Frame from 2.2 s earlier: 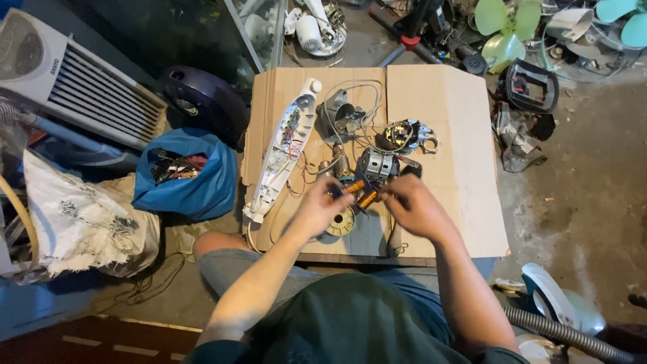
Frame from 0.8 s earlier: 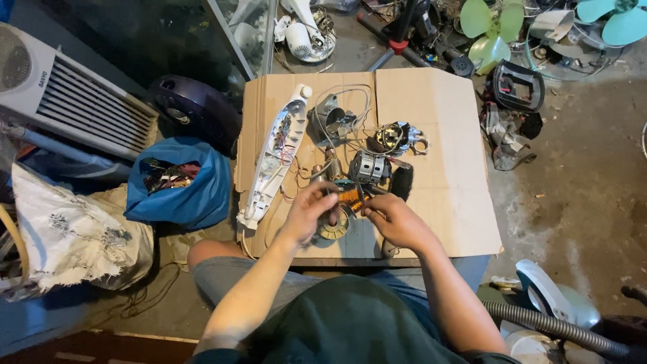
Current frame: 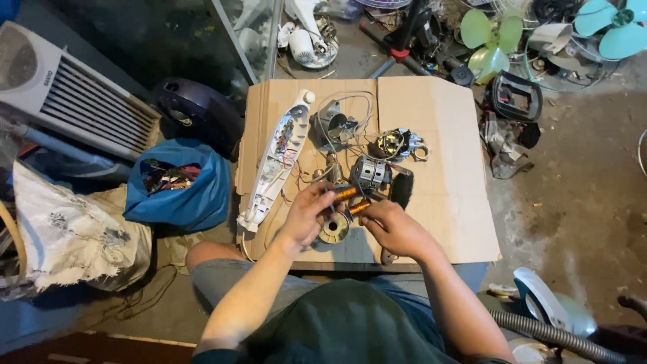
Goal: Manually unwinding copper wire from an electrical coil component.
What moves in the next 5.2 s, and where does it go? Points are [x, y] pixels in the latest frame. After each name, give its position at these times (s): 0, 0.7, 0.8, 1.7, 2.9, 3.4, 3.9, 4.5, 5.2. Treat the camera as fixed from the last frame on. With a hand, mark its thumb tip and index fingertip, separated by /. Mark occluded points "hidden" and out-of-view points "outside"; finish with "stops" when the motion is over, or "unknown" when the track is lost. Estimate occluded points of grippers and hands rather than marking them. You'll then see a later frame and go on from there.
blue spool of copper wire: [345, 193] [347, 197] [344, 188] [349, 212] [334, 196] [356, 228] [352, 222] [357, 245] [360, 233]
left hand: [333, 194]/[332, 187] [345, 208]/[335, 196] [335, 195]/[329, 187] [334, 199]/[338, 200] [320, 192]/[324, 191] [343, 225]/[346, 219] [345, 237]/[342, 220] [341, 259]/[347, 239] [354, 247]/[354, 227]
right hand: [367, 223]/[361, 221] [371, 213]/[371, 212] [362, 223]/[360, 225] [372, 212]/[364, 210] [367, 224]/[364, 229] [374, 208]/[371, 208] [374, 204]/[373, 209] [377, 203]/[372, 202] [386, 182]/[392, 191]

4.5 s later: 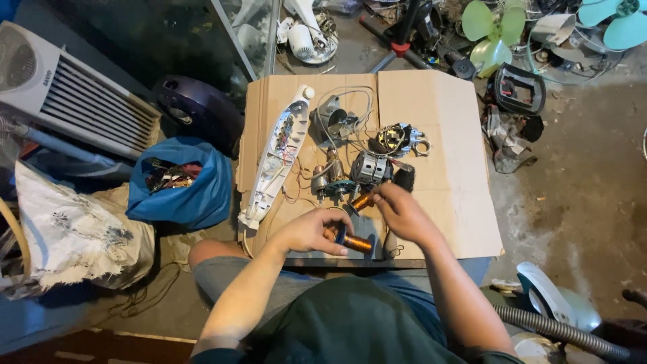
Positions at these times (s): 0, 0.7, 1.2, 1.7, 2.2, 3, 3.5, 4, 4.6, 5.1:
blue spool of copper wire: [357, 243] [360, 231] [352, 236] [351, 235] [354, 242] [354, 236] [356, 236] [353, 223] [363, 216] [373, 221]
left hand: [342, 257]/[347, 237] [353, 244]/[353, 225] [336, 236]/[344, 226] [340, 241]/[343, 226] [341, 250]/[342, 230] [344, 243]/[346, 226] [346, 250]/[345, 229] [347, 238]/[343, 222] [355, 219]/[357, 218] [374, 236]/[365, 227]
right hand: [376, 200]/[371, 200] [386, 180]/[392, 189] [378, 199]/[383, 205] [374, 208]/[376, 209] [372, 205]/[370, 202] [373, 209]/[367, 206] [375, 201]/[375, 201] [374, 203]/[373, 205] [375, 206]/[365, 206] [385, 213]/[373, 208]

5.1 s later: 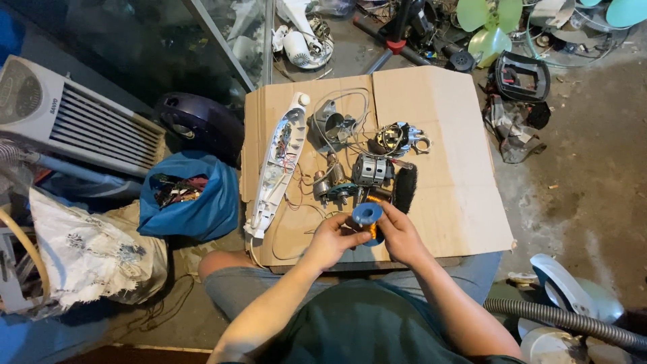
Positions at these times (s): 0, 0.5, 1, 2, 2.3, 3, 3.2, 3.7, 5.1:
blue spool of copper wire: [369, 222] [366, 243] [349, 216] [352, 224] [338, 203] [353, 234] [337, 207] [344, 220] [352, 227]
left hand: [371, 238]/[361, 229] [360, 261]/[359, 227] [352, 241]/[340, 206] [343, 238]/[341, 206] [336, 223]/[325, 193] [339, 236]/[340, 218] [329, 219]/[325, 199] [328, 225]/[334, 208] [341, 233]/[342, 213]
right hand: [381, 213]/[368, 209] [367, 237]/[368, 243] [369, 219]/[368, 229] [362, 201]/[362, 202] [365, 219]/[364, 217] [365, 219]/[364, 217] [364, 225]/[363, 222] [365, 221]/[363, 219] [365, 213]/[368, 214]

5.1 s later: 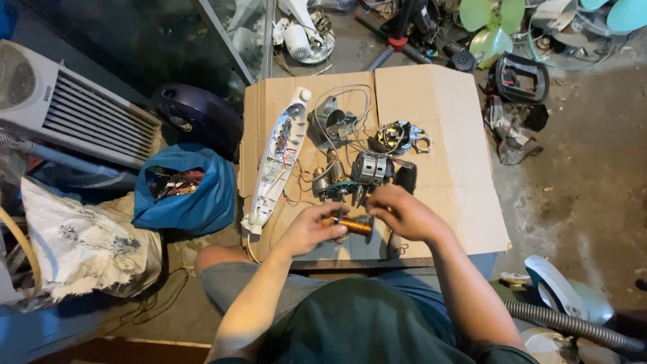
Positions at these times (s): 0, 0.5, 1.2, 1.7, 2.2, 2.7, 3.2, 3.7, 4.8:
blue spool of copper wire: [355, 225] [355, 220] [346, 211] [351, 210] [338, 184] [349, 186] stops
left hand: [343, 231]/[346, 210] [343, 229]/[344, 206] [333, 218]/[339, 195] [343, 218]/[344, 195] [320, 188]/[329, 181] [335, 189]/[338, 182] [332, 193]/[335, 184] [327, 196]/[332, 186] [336, 198]/[335, 183]
right hand: [369, 212]/[372, 213] [374, 205]/[372, 203] [369, 203]/[366, 199] [369, 187]/[365, 183] [370, 200]/[367, 198] [371, 223]/[370, 225] [373, 218]/[370, 218] [378, 215]/[374, 214] [373, 199]/[367, 195]

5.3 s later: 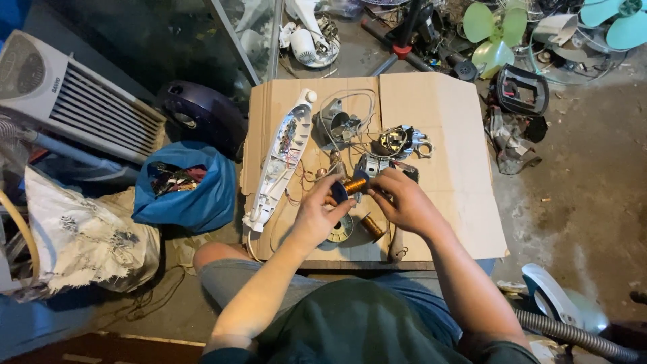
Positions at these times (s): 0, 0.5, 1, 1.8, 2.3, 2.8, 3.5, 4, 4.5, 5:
blue spool of copper wire: [354, 186] [346, 181] [360, 192] [353, 195] [356, 205] [356, 208] [350, 192] [348, 194] [348, 193] [353, 200]
left hand: [354, 200]/[341, 174] [335, 189]/[333, 173] [352, 200]/[348, 175] [343, 202]/[344, 175] [345, 210]/[349, 187] [343, 211]/[348, 187] [347, 204]/[342, 181] [331, 195]/[337, 183] [333, 197]/[336, 184] [340, 204]/[342, 186]
right hand: [373, 195]/[369, 187] [367, 194]/[363, 192] [377, 173]/[373, 168] [372, 183]/[368, 182] [374, 188]/[371, 188] [377, 192]/[372, 191] [370, 209]/[368, 211] [373, 206]/[364, 206] [376, 198]/[370, 199] [378, 194]/[374, 194]

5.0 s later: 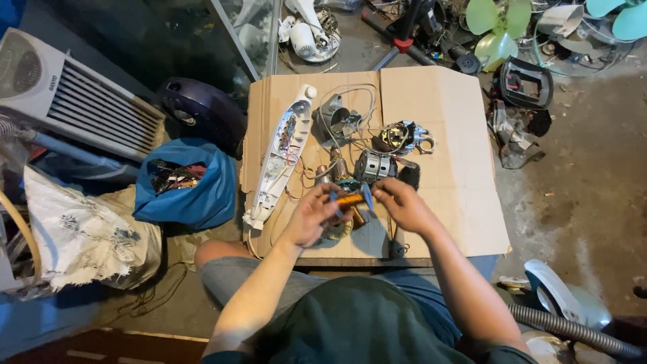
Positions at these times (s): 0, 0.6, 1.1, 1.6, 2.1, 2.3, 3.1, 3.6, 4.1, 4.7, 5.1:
blue spool of copper wire: [351, 200] [344, 190] [350, 199] [348, 204] [349, 205] [337, 178] [358, 217] [358, 219] [354, 203] [360, 212] [351, 193]
left hand: [338, 205]/[339, 187] [329, 196]/[332, 185] [336, 203]/[339, 193] [333, 204]/[340, 192] [335, 199]/[342, 193] [329, 191]/[323, 180] [345, 224]/[348, 199] [347, 227]/[344, 204] [346, 218]/[344, 192] [348, 217]/[349, 196] [346, 208]/[343, 182]
right hand: [377, 194]/[372, 194] [371, 206]/[365, 205] [375, 192]/[371, 189] [374, 195]/[369, 195] [374, 196]/[370, 196] [371, 203]/[367, 210] [381, 202]/[377, 197] [374, 212]/[373, 210] [378, 208]/[376, 204] [381, 200]/[380, 195] [376, 207]/[377, 204]

